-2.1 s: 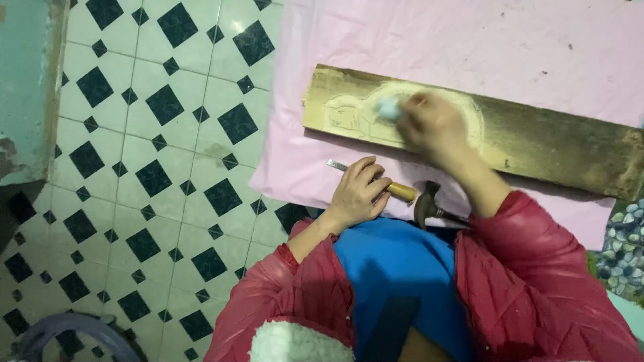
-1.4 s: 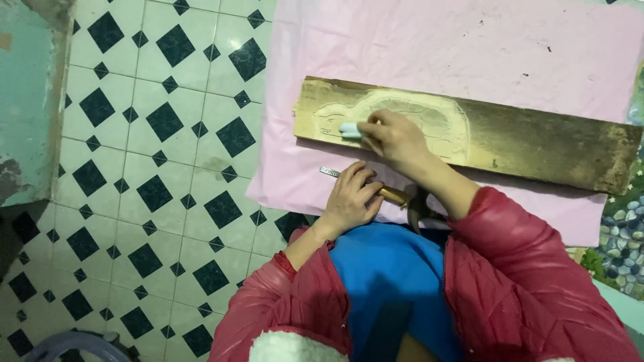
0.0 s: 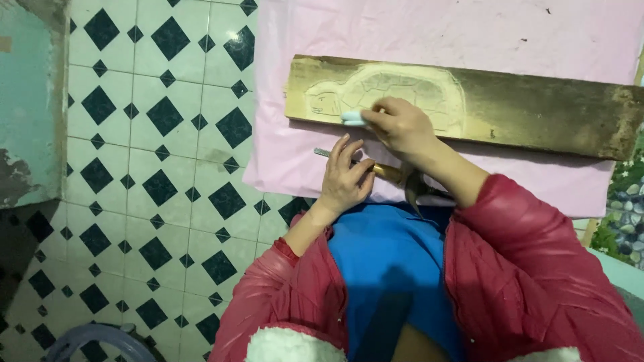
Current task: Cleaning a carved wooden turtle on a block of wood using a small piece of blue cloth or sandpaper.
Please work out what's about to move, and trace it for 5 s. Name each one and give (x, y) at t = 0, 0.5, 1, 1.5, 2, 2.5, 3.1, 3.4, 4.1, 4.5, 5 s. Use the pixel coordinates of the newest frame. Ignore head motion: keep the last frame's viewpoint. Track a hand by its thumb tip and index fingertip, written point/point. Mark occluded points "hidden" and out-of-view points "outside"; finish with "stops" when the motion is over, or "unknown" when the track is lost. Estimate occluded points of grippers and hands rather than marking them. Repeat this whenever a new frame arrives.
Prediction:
small blue and white sanding tool: (354, 119) (420, 128) (409, 125) (405, 80) (358, 78) (445, 84) (408, 72) (444, 119) (451, 108) (434, 87) (430, 85)
left hand: (374, 171)/(372, 161) (373, 171)/(372, 163) (373, 171)/(371, 163) (384, 174)/(370, 147) (384, 172)/(370, 151) stops
right hand: (372, 121)/(364, 115) (433, 136)/(433, 126) (425, 135)/(420, 126) (417, 90)/(414, 79) (354, 88)/(364, 80) (456, 93)/(458, 78) (410, 79)/(417, 72) (454, 129)/(454, 118) (457, 118)/(463, 107) (441, 94)/(444, 84) (440, 95)/(443, 81)

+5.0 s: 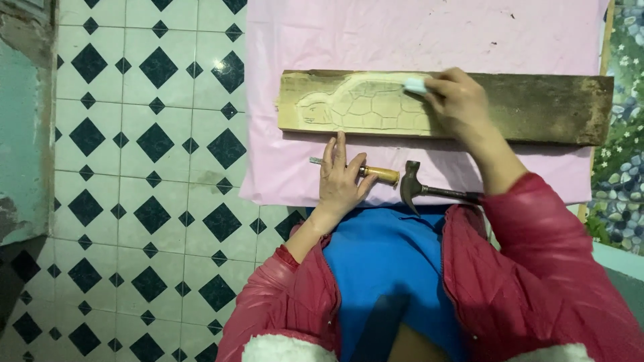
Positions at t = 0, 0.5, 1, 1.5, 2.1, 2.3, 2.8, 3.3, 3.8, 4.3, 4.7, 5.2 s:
small blue and white sanding tool: (416, 85) (367, 97) (409, 114) (393, 124) (339, 101) (329, 118) (305, 108) (329, 101) (325, 99) (320, 99) (312, 112) (312, 122)
right hand: (425, 94)/(427, 81) (379, 107)/(375, 98) (422, 118)/(419, 110) (405, 127)/(400, 118) (349, 105)/(345, 98) (341, 118)/(337, 112) (314, 113)/(313, 108) (339, 105)/(336, 99) (340, 103)/(335, 97) (320, 106)/(329, 102) (312, 119)/(323, 112) (322, 128)/(320, 120)

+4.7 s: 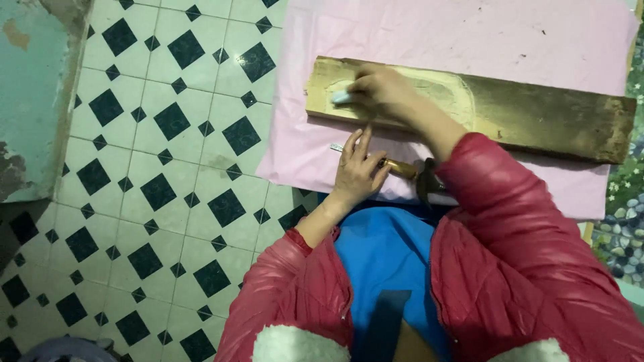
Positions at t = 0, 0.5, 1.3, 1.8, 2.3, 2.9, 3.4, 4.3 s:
small blue and white sanding tool: (342, 98) (341, 107) (336, 107) (343, 92) (339, 95) (338, 93) (364, 88) (357, 111)
right hand: (342, 104)/(352, 99) (349, 114)/(348, 106) (344, 113)/(344, 106) (349, 102)/(351, 95) (346, 102)/(345, 96) (346, 104)/(347, 99) (375, 94)/(375, 92) (362, 123)/(366, 112)

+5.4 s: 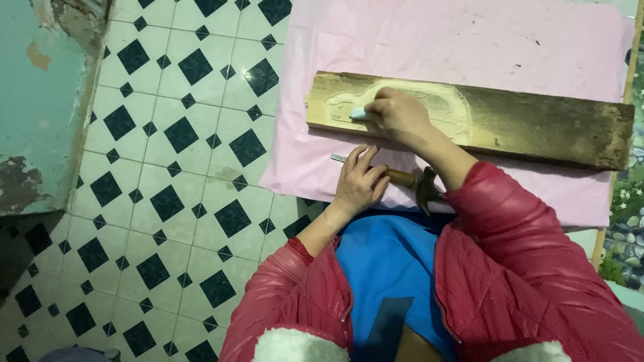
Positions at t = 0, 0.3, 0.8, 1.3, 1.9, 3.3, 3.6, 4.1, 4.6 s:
small blue and white sanding tool: (359, 114) (347, 100) (403, 109) (463, 169) (493, 162) (482, 125) (414, 130) (411, 143) (408, 138)
left hand: (389, 177)/(385, 167) (389, 176)/(384, 167) (391, 177)/(387, 167) (394, 180)/(396, 170) (400, 187)/(399, 168) (406, 138)/(401, 124) (418, 139)/(400, 122) (402, 138)/(387, 122) (402, 135)/(401, 126)
right hand: (371, 120)/(368, 113) (355, 107)/(354, 101) (418, 116)/(414, 105) (469, 177)/(471, 166) (494, 170)/(503, 159) (475, 134)/(490, 118) (411, 156)/(421, 132) (424, 153)/(434, 125) (413, 154)/(418, 135)

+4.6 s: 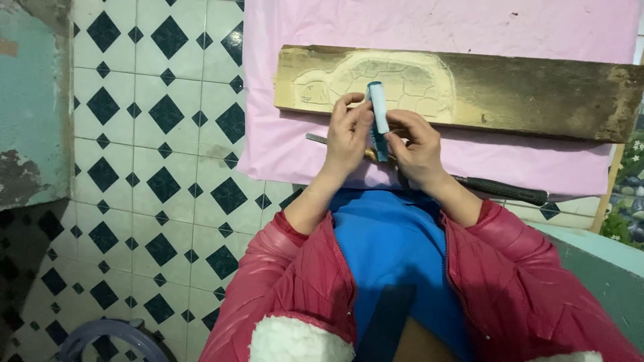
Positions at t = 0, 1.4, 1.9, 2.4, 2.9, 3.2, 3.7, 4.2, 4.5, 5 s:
small blue and white sanding tool: (378, 115) (319, 108) (318, 108) (302, 92) (316, 89) (317, 87) (294, 110) (326, 118) (330, 120) (356, 125)
left hand: (369, 113)/(371, 101) (320, 109)/(322, 107) (319, 107)/(323, 109) (303, 99)/(303, 93) (323, 97)/(318, 81) (323, 96)/(318, 82) (296, 114)/(296, 103) (324, 121)/(328, 112) (329, 125)/(330, 124) (357, 130)/(358, 129)
right hand: (385, 131)/(389, 110) (411, 163)/(405, 159) stops

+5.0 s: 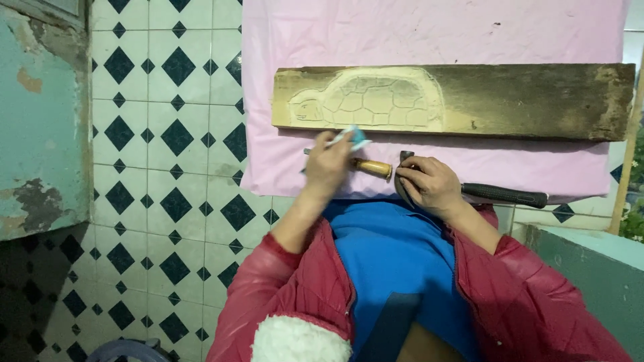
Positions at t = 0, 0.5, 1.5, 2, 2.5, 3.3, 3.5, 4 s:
small blue and white sanding tool: (348, 141) (395, 143) (326, 108) (342, 94) (365, 87) (387, 94) (365, 96) (419, 121)
left hand: (349, 145)/(350, 144) (404, 146)/(398, 149) (332, 114)/(327, 101) (344, 100)/(341, 96) (370, 93)/(364, 86) (387, 94)/(388, 93) (360, 103)/(363, 93) (416, 126)/(421, 118)

